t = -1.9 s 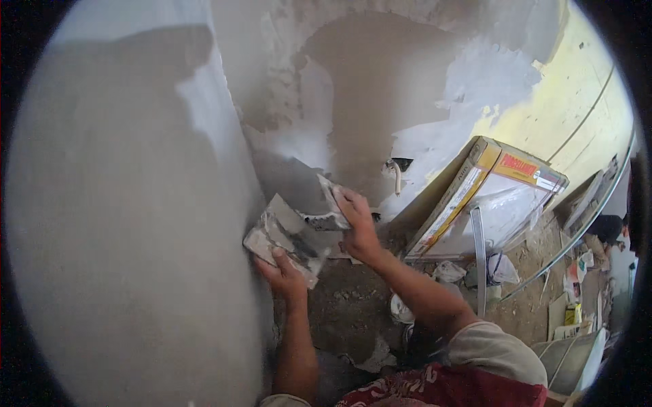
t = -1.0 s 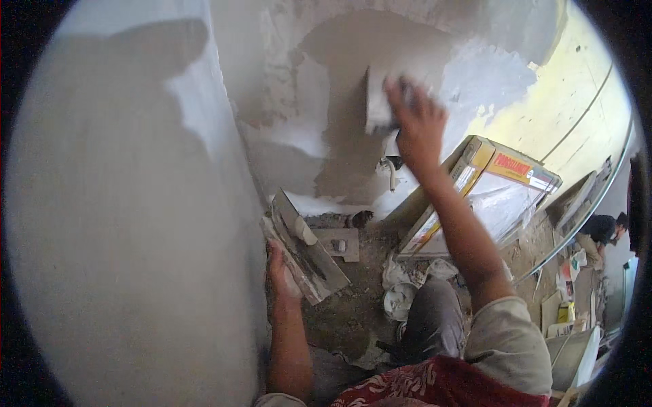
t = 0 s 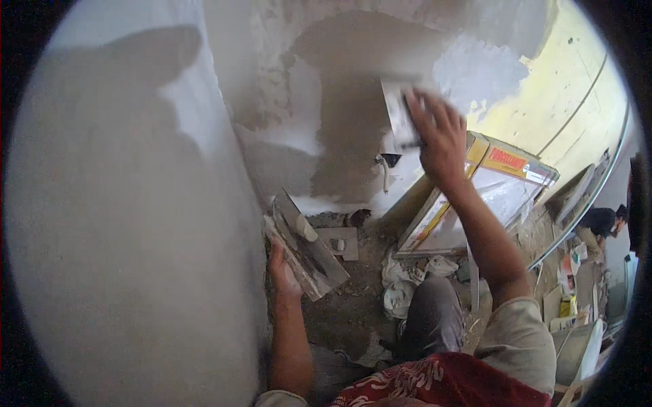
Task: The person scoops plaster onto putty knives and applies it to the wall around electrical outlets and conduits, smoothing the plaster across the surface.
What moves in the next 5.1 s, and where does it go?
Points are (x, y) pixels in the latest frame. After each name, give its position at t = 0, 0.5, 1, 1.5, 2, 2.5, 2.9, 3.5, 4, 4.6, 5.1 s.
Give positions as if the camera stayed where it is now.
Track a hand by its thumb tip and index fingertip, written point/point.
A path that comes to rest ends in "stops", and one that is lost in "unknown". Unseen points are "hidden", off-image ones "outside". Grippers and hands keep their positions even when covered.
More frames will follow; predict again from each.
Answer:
large rectangular plastering trowel: (306, 247) (306, 247) (302, 251) (302, 251) (312, 259) (317, 232) (335, 258) (336, 272) (358, 255) (326, 248) (332, 246)
wide metal putty knife: (401, 112) (349, 175) (378, 154) (374, 147) (329, 240) (358, 254) (371, 245) (360, 252) (374, 251) (396, 181) (411, 192)
left hand: (274, 238)/(286, 224) (273, 239)/(286, 225) (270, 240)/(283, 227) (269, 241)/(282, 227) (292, 238)/(302, 228) (319, 245)/(295, 236) (343, 264)/(354, 245) (319, 253)/(320, 250) (359, 260)/(353, 242) (331, 250)/(313, 234) (342, 246)/(315, 232)
right hand: (428, 123)/(409, 92) (362, 183)/(343, 158) (348, 172)/(380, 149) (348, 175)/(367, 147) (343, 245)/(328, 229) (361, 258)/(357, 258) (383, 250)/(375, 246) (364, 265)/(362, 243) (383, 251)/(371, 245) (391, 175)/(390, 171) (404, 192)/(404, 188)

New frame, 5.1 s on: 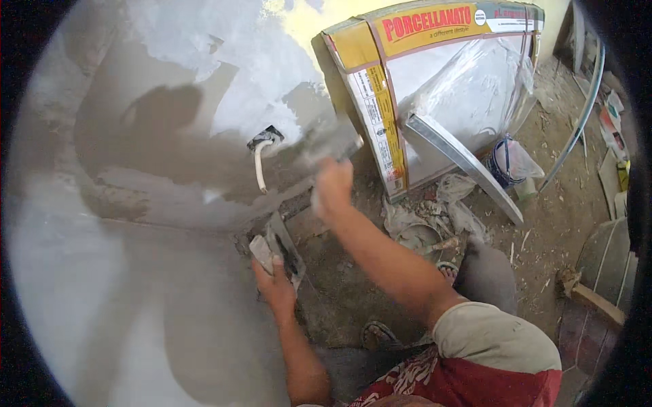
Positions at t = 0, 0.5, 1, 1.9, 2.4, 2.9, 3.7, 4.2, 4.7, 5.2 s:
large rectangular plastering trowel: (277, 252) (278, 254) (286, 248) (293, 247) (293, 245) (296, 247) (286, 251) (300, 265) (313, 354) hidden
wide metal putty knife: (334, 146) (285, 123) (287, 91) (334, 159) (261, 37) (255, 44) (264, 75) (349, 177) (306, 338) outside
left hand: (281, 251)/(259, 245) (282, 248)/(263, 242) (282, 246)/(262, 240) (287, 251)/(267, 243) (287, 250)/(267, 244) (287, 250)/(268, 243) (280, 257)/(264, 249) (274, 270)/(271, 262) (288, 319)/(309, 302) unknown
right hand: (320, 155)/(325, 145) (288, 109)/(300, 109) (295, 120)/(300, 73) (349, 155)/(339, 136) (283, 62)/(285, 24) (283, 58)/(263, 24) (288, 82)/(268, 52) (365, 184)/(354, 164) (344, 352)/(283, 329) unknown

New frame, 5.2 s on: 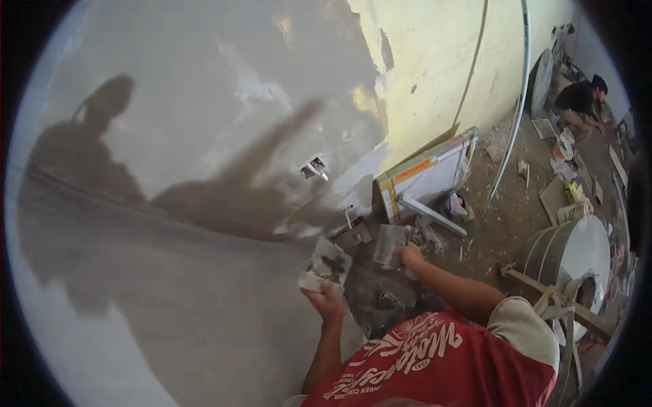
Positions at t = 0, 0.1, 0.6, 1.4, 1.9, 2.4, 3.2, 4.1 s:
large rectangular plastering trowel: (326, 267) (345, 267) (329, 303) (331, 292) (339, 290) (359, 312) (367, 351) (370, 336)
wide metal putty knife: (392, 245) (377, 253) (386, 171) (360, 154) (368, 146) (411, 266) (407, 264) (410, 256)
left hand: (321, 279)/(313, 271) (339, 282)/(330, 273) (329, 306)/(313, 301) (329, 292)/(312, 290) (338, 290)/(319, 287) (351, 303)/(345, 305) (361, 345)/(358, 353) (359, 327)/(356, 332)
right hand: (394, 248)/(388, 245) (383, 251)/(376, 248) (380, 171)/(378, 170) (352, 162)/(356, 155) (362, 155)/(361, 157) (410, 266)/(413, 273) (411, 262)/(418, 261) (410, 255)/(418, 255)

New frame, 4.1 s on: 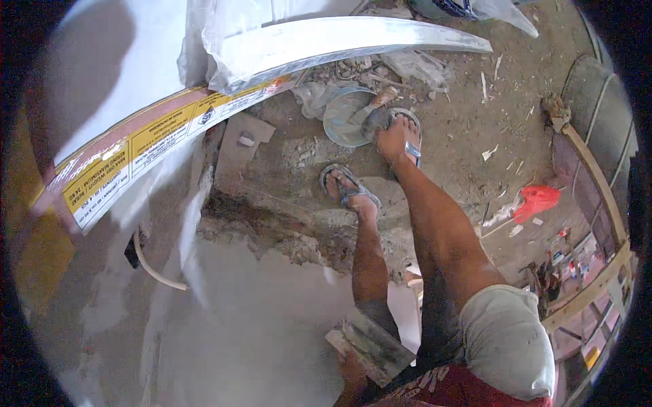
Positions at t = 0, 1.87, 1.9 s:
wide metal putty knife: (379, 124) outside outside
small plaster bucket with a wooden-handled tool inside: (351, 116) outside outside
right hand: (378, 124)/(396, 114) outside outside

